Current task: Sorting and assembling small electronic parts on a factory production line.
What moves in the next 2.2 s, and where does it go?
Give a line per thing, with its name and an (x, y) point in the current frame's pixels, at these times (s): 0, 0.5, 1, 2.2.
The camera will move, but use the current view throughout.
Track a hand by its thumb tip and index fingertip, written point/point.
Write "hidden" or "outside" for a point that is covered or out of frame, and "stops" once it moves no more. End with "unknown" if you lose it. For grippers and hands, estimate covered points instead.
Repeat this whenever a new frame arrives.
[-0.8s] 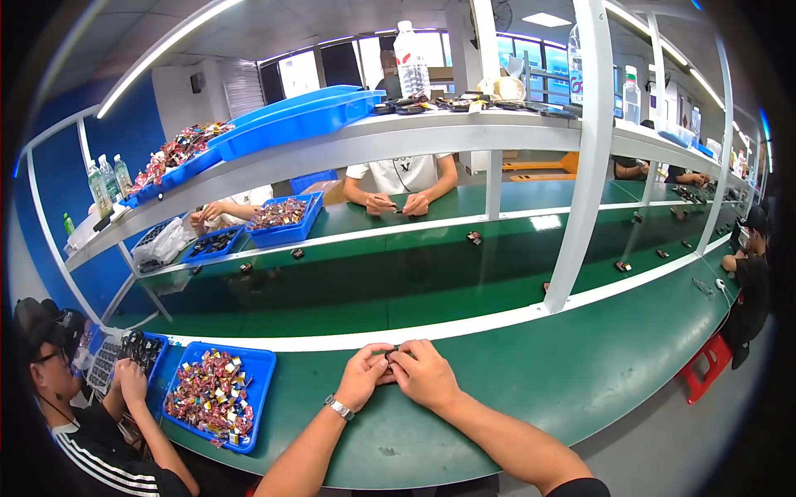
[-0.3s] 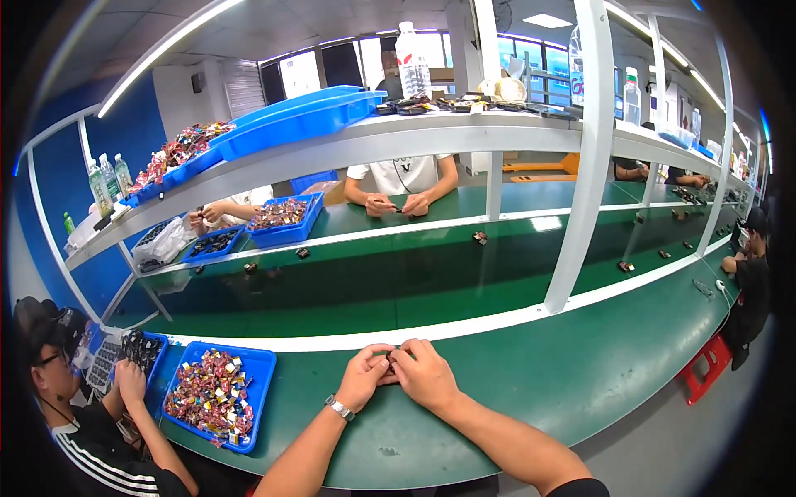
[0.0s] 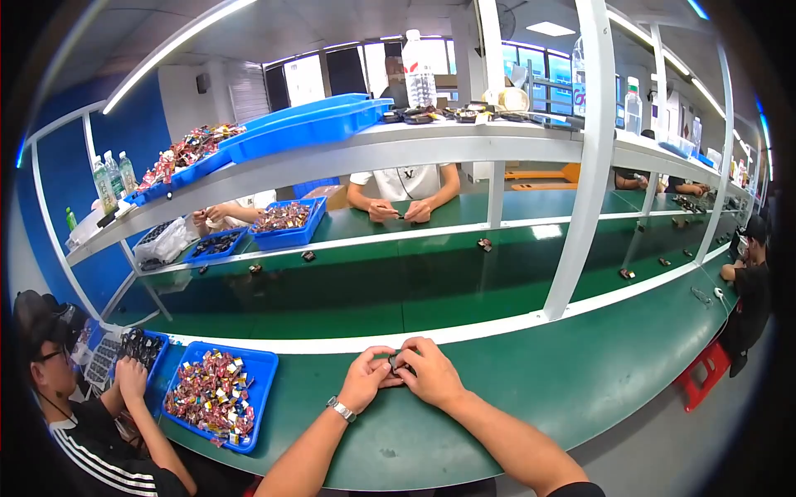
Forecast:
small black electronic module: (396, 363) (400, 368) (448, 220) hidden
right hand: (401, 371)/(405, 365) (404, 371)/(403, 367) (445, 215)/(447, 213) (429, 114)/(460, 118)

